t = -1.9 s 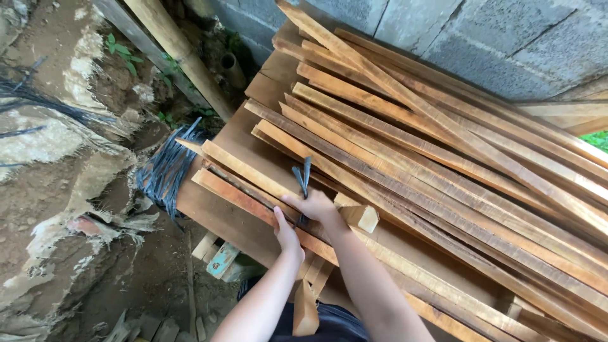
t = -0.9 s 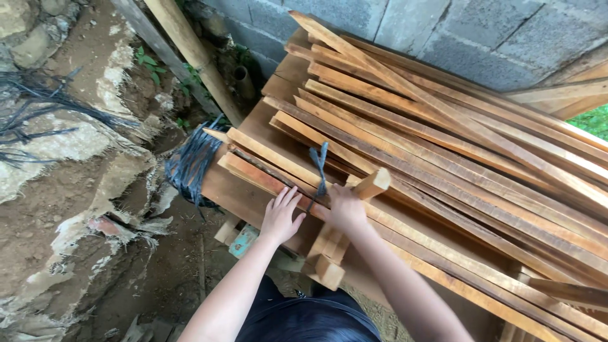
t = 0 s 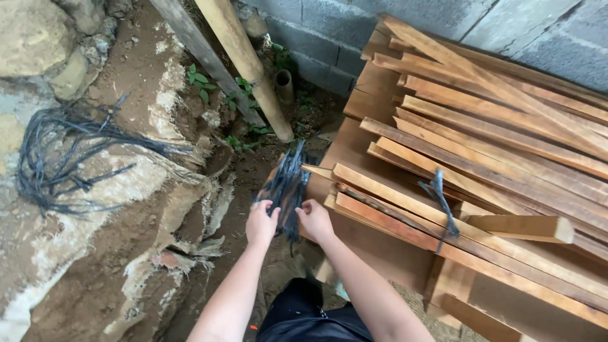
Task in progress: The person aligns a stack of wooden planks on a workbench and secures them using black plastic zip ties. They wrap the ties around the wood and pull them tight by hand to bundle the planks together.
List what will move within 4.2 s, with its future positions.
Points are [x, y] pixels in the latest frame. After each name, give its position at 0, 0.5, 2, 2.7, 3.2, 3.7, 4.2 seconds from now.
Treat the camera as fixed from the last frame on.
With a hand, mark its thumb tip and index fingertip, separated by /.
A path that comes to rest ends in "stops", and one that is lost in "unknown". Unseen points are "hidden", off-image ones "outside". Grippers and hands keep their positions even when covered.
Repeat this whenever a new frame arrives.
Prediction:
black plastic tie strip: hidden [288, 198] [461, 213] [567, 282] [571, 282] [597, 320] outside
left hand: [278, 211]/[272, 206] [277, 205]/[272, 207] [423, 241]/[419, 236] [459, 250]/[457, 225] [464, 246]/[444, 222] outside [598, 326]/outside
right hand: [296, 210]/[303, 208] [290, 206]/[292, 209] [463, 221]/[458, 219] [573, 284]/[572, 271] [577, 287]/[564, 271] outside/[581, 314] outside/[592, 308]

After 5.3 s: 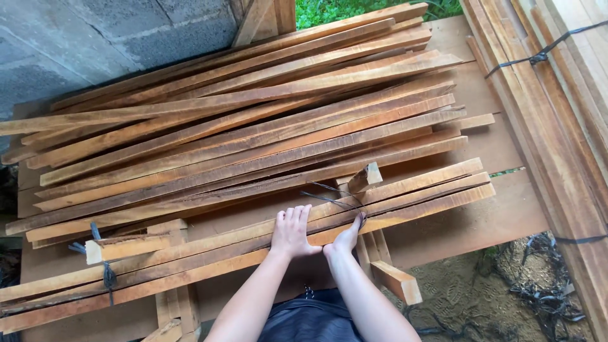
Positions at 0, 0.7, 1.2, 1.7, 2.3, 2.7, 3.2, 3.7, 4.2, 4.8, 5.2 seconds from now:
black plastic tie strip: [362, 214] [359, 233] [363, 241] [332, 287] [322, 262] [314, 263] [313, 267] [305, 267] [331, 240] [331, 200] [329, 200]
left hand: [320, 248]/[309, 204] [328, 242]/[313, 203] [325, 233]/[310, 202] [312, 214]/[310, 204] [310, 202]/[305, 208] [329, 202]/[315, 211] [329, 207]/[317, 213] [315, 205]/[312, 201] [324, 189]/[323, 184] [324, 193]/[320, 182] [324, 209]/[324, 216]
right hand: [364, 208]/[354, 215] [344, 228]/[350, 241] [362, 239]/[355, 239] [336, 286]/[338, 290] [329, 243]/[326, 239] [333, 228]/[331, 226] [323, 234]/[322, 235] [322, 255]/[322, 257] [334, 274]/[340, 263] [328, 204]/[327, 208] [326, 203]/[322, 204]

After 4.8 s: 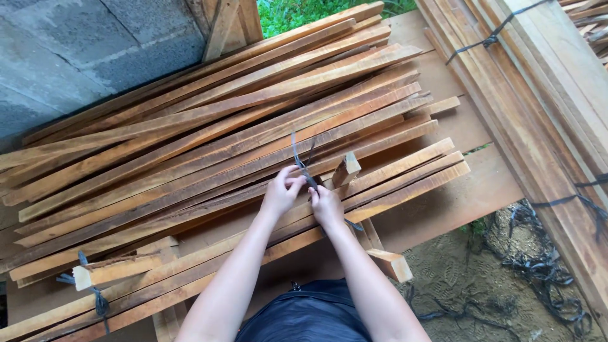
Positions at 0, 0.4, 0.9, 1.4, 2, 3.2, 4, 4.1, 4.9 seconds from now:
black plastic tie strip: [313, 186] [313, 188] [307, 196] [319, 237] [332, 210] [313, 184] [308, 200] [307, 196] [297, 199]
left hand: [304, 180]/[300, 169] [309, 197]/[310, 205] [307, 163]/[311, 178] [307, 165]/[313, 177] [307, 175]/[320, 191] [305, 186]/[307, 200] [305, 189]/[306, 199] [303, 192]/[298, 199] [293, 196]/[291, 201]
right hand: [311, 190]/[311, 195] [309, 189]/[305, 191] [331, 240]/[338, 234] [349, 284]/[354, 295] [349, 189]/[351, 204] [317, 190]/[310, 190] [314, 210]/[309, 209] [314, 205]/[308, 205] [302, 201]/[303, 210]

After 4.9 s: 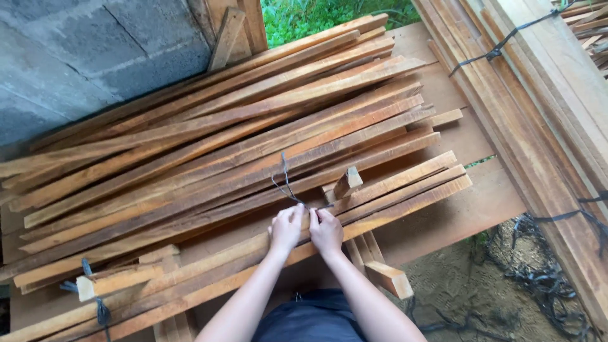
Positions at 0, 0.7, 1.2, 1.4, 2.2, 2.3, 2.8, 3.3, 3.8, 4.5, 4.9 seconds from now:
black plastic tie strip: [306, 207] [310, 209] [310, 211] [308, 210] [311, 217] [312, 216] [314, 207] [315, 211] [317, 217] [313, 215] [316, 224]
left hand: [302, 204]/[300, 209] [314, 206]/[316, 212] [313, 215]/[314, 214] [311, 215]/[312, 213] [310, 210]/[312, 211] [309, 209]/[311, 211] [311, 194]/[315, 206] [310, 196]/[316, 207] [310, 197]/[317, 209] [306, 200]/[313, 204] [309, 206]/[314, 211]
right hand: [311, 210]/[312, 218] [314, 212]/[309, 220] [317, 210]/[320, 211] [317, 221]/[311, 210] [317, 223]/[313, 218] [316, 220]/[313, 215] [316, 209]/[311, 213] [321, 214]/[319, 215] [317, 221]/[320, 229] [313, 216]/[317, 226] [315, 232]/[317, 238]

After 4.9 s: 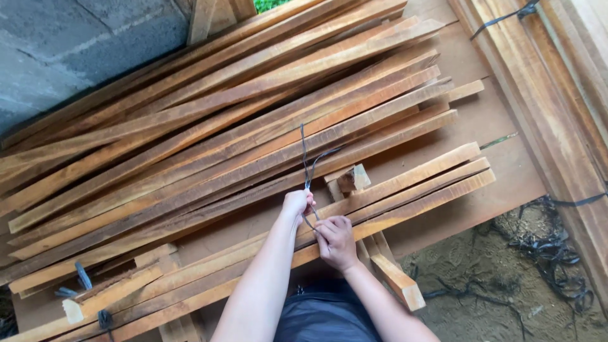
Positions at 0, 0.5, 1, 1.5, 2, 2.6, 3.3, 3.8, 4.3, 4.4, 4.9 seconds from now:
black plastic tie strip: [313, 214] [314, 213] [316, 205] [309, 207] [306, 198] [317, 192] [317, 197] [316, 197] [321, 198] stops
left hand: [306, 190]/[312, 197] [315, 195]/[321, 201] [308, 184]/[314, 188] [303, 182]/[310, 188] [293, 189]/[300, 191] [312, 189]/[322, 182] [314, 200]/[316, 195] [312, 200]/[313, 197] [314, 204]/[312, 206] [313, 203]/[312, 206] [312, 199]/[313, 201]
right hand: [313, 229]/[315, 234] [313, 221]/[317, 225] [317, 209]/[321, 218] [312, 219]/[316, 225] [311, 200]/[309, 198] [311, 199]/[307, 199] [315, 196]/[311, 198] [315, 204]/[316, 200] [319, 203]/[316, 202] [318, 202]/[317, 203] [316, 202]/[320, 207]

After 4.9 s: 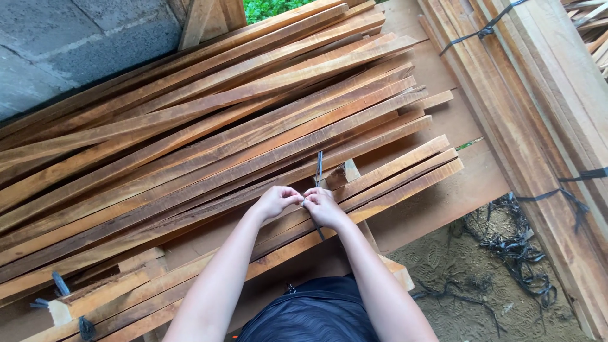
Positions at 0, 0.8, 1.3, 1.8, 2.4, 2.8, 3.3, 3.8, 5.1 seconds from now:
black plastic tie strip: [312, 199] [308, 211] [310, 213] [311, 216] [309, 215] [306, 210] [307, 213] [302, 199] [315, 201]
left hand: [300, 201]/[300, 202] [298, 201]/[298, 202] [287, 188]/[280, 188] [304, 191]/[303, 203] [298, 194]/[300, 196] [297, 195]/[297, 192] [297, 193]/[295, 193] [299, 176]/[299, 177] [261, 227]/[260, 222]
right hand: [304, 204]/[307, 208] [317, 223]/[323, 226] [320, 224]/[320, 223] [317, 227]/[317, 225] [318, 221]/[315, 222] [316, 217]/[310, 224] [314, 223]/[307, 230] [297, 204]/[299, 194] [267, 208]/[268, 200]

